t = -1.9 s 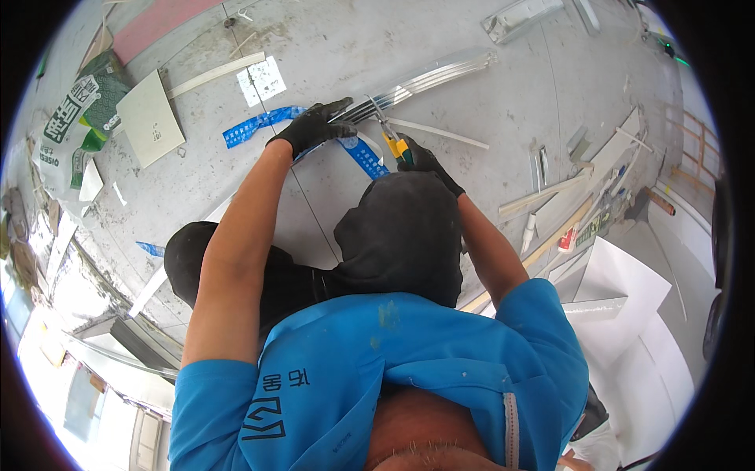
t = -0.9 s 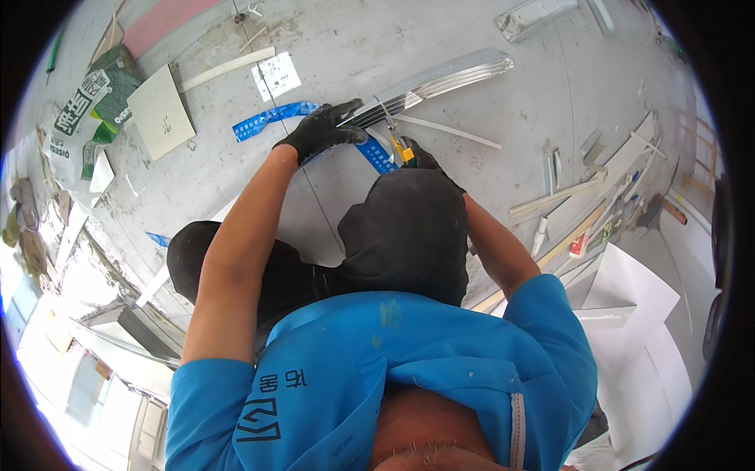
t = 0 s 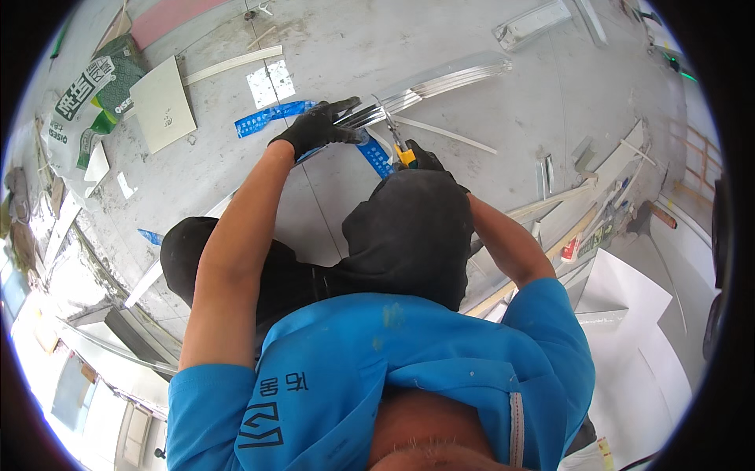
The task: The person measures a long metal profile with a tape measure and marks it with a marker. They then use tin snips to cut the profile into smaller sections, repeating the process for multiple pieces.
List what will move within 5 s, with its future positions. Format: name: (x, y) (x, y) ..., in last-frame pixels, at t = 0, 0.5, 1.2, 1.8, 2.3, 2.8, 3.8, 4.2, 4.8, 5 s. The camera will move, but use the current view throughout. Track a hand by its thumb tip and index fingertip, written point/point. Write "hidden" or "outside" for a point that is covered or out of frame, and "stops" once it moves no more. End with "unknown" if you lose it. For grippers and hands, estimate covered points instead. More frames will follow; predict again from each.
long silver metal profile: (356, 119) (361, 116) (352, 111) (324, 88) (315, 81) (307, 85) (301, 81) (302, 81) (294, 67) (297, 60)
yellow and green tin snips: (400, 145) (407, 144) (395, 139) (380, 148) (383, 135) (378, 133) (376, 115) (374, 116) (375, 83) (378, 81)
left hand: (360, 141)/(355, 100) (363, 140)/(358, 97) (348, 129)/(346, 89) (330, 106)/(321, 79) (321, 98)/(318, 81) (322, 97)/(323, 74) (310, 104)/(315, 72) (309, 104)/(316, 72) (303, 83)/(308, 60) (301, 79)/(305, 56)
right hand: (401, 172)/(405, 146) (401, 166)/(409, 159) (394, 163)/(403, 155) (383, 192)/(381, 181) (376, 195)/(372, 183) (381, 163)/(376, 150) (381, 155)/(372, 143) (378, 155)/(368, 140) (385, 112)/(376, 95) (388, 109)/(379, 90)

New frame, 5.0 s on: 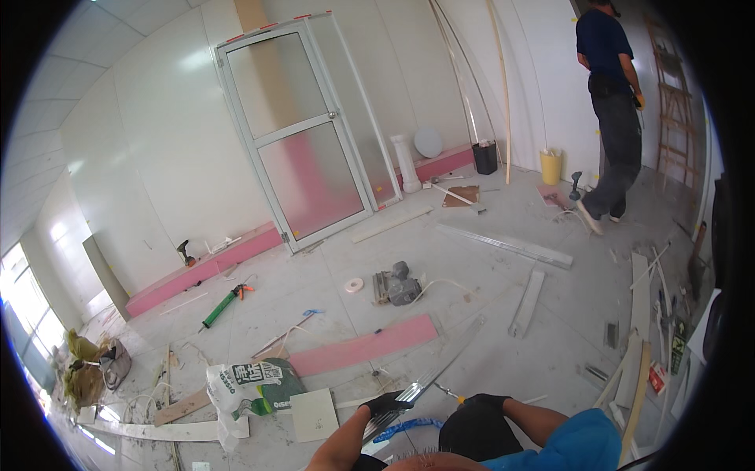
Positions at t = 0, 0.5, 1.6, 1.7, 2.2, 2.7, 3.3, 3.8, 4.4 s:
long silver metal profile: (406, 397) (394, 400) (408, 402) (406, 401) (423, 406) (416, 400) (430, 420) (433, 427) (427, 407)
yellow and green tin snips: (455, 396) (460, 407) (454, 411) (453, 411) (459, 411) (457, 407) (465, 431) (470, 440) (469, 423)
left hand: (411, 406)/(410, 396) (410, 409)/(408, 391) (412, 411)/(409, 399) (411, 410)/(408, 398) (425, 418)/(420, 392) (422, 410)/(419, 392) (435, 429)/(433, 414) (434, 436)/(434, 418) (426, 418)/(425, 406)
right hand: (466, 408)/(458, 401) (467, 423)/(459, 414) (465, 426)/(456, 420) (463, 427)/(454, 422) (465, 426)/(456, 415) (463, 423)/(458, 417) (467, 442)/(474, 430) (468, 446)/(473, 437) (471, 432)/(473, 430)

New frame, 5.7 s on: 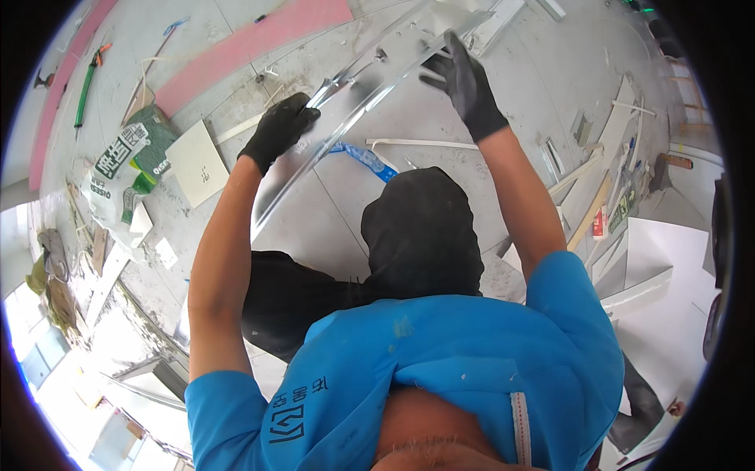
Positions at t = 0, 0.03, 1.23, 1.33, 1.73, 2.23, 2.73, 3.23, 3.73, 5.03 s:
long silver metal profile: (330, 115) (333, 113) (246, 89) (278, 91) (303, 84) (294, 37) (310, 47) (324, 98) (324, 115) (285, 97)
yellow and green tin snips: hidden hidden hidden hidden hidden hidden (431, 170) (436, 188) (425, 175) (412, 151)
left hand: (317, 110)/(309, 110) (317, 111)/(309, 110) (231, 81)/(252, 75) (264, 91)/(257, 89) (308, 60)/(301, 65) (300, 58)/(273, 60) (311, 70)/(288, 66) (333, 124)/(323, 110) (332, 139)/(323, 125) (270, 87)/(277, 93)
right hand: (445, 55)/(432, 51) (450, 37)/(438, 34) unknown

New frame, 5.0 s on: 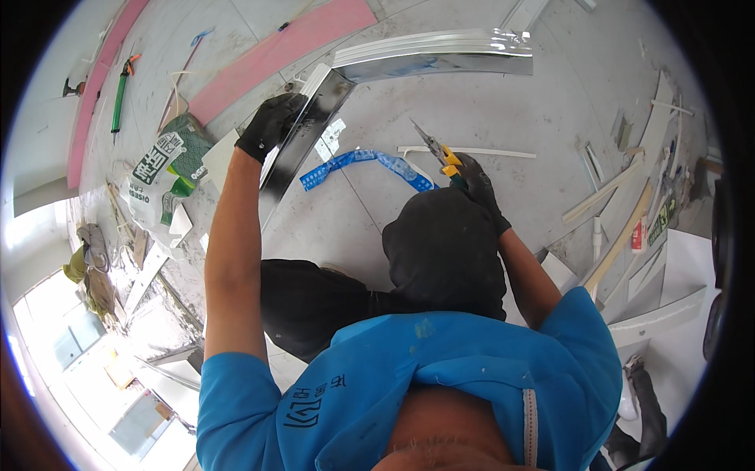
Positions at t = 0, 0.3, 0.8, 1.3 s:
long silver metal profile: (311, 108) (335, 108) (352, 127) (356, 136)
yellow and green tin snips: (444, 158) (427, 144) (428, 162) (437, 169)
left hand: (296, 99)/(304, 104) (340, 124)/(331, 125) (363, 154)/(361, 148) (366, 158)/(361, 160)
right hand: (447, 182)/(450, 160) (434, 179)/(426, 161) (436, 190)/(429, 183) (448, 191)/(442, 192)

